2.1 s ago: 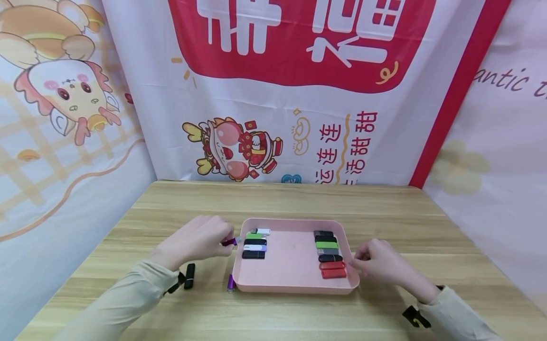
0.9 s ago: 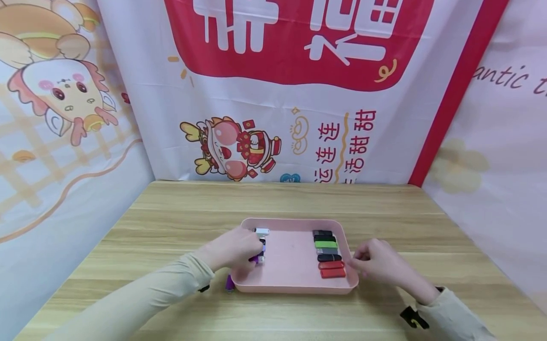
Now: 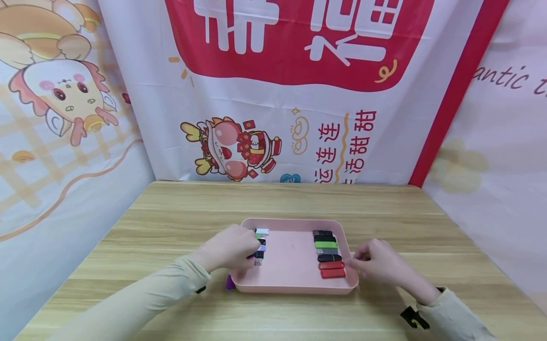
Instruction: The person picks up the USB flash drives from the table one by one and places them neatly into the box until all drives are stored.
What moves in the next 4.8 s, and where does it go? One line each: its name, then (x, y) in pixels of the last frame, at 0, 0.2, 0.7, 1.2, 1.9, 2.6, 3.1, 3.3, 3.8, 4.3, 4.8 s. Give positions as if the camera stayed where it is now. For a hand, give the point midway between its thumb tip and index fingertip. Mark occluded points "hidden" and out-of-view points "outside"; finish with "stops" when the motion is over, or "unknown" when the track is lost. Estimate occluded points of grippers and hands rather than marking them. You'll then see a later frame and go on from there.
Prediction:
black USB flash drive: (187, 278) (187, 278) (187, 278) (187, 278) (187, 279) (187, 277) (186, 277) (186, 276) (190, 266) (198, 256) (204, 247)
left hand: (244, 256) (240, 251) (217, 245) (193, 255) (184, 265) (182, 269) (179, 274) (176, 276) (179, 269) (188, 260) (197, 251)

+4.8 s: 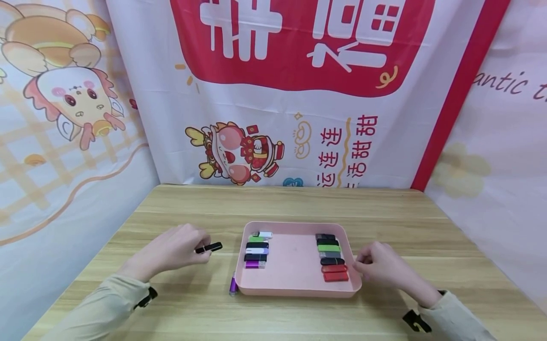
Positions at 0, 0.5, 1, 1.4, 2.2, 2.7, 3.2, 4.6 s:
black USB flash drive: (209, 248) (225, 243) (238, 246) (247, 249) (255, 269) stops
left hand: (202, 253) (220, 248) (234, 250) (242, 254) (247, 269) (243, 269) (248, 261) (222, 283)

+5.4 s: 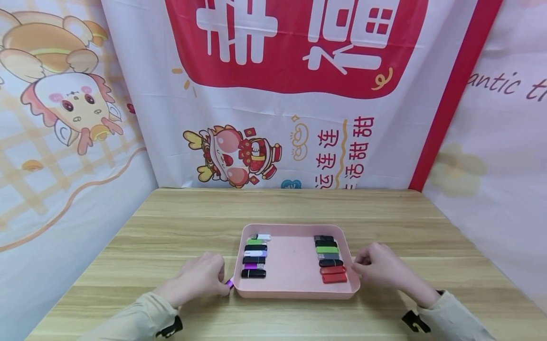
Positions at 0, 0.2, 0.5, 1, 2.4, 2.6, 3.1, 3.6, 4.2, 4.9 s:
purple USB flash drive: (230, 284) (228, 283) (227, 283) (223, 277) (239, 256) (243, 258) (255, 263) (257, 279) (254, 281) (253, 281)
left hand: (219, 287) (217, 289) (217, 288) (213, 283) (229, 261) (233, 262) (241, 266) (243, 276) (247, 277) (246, 251)

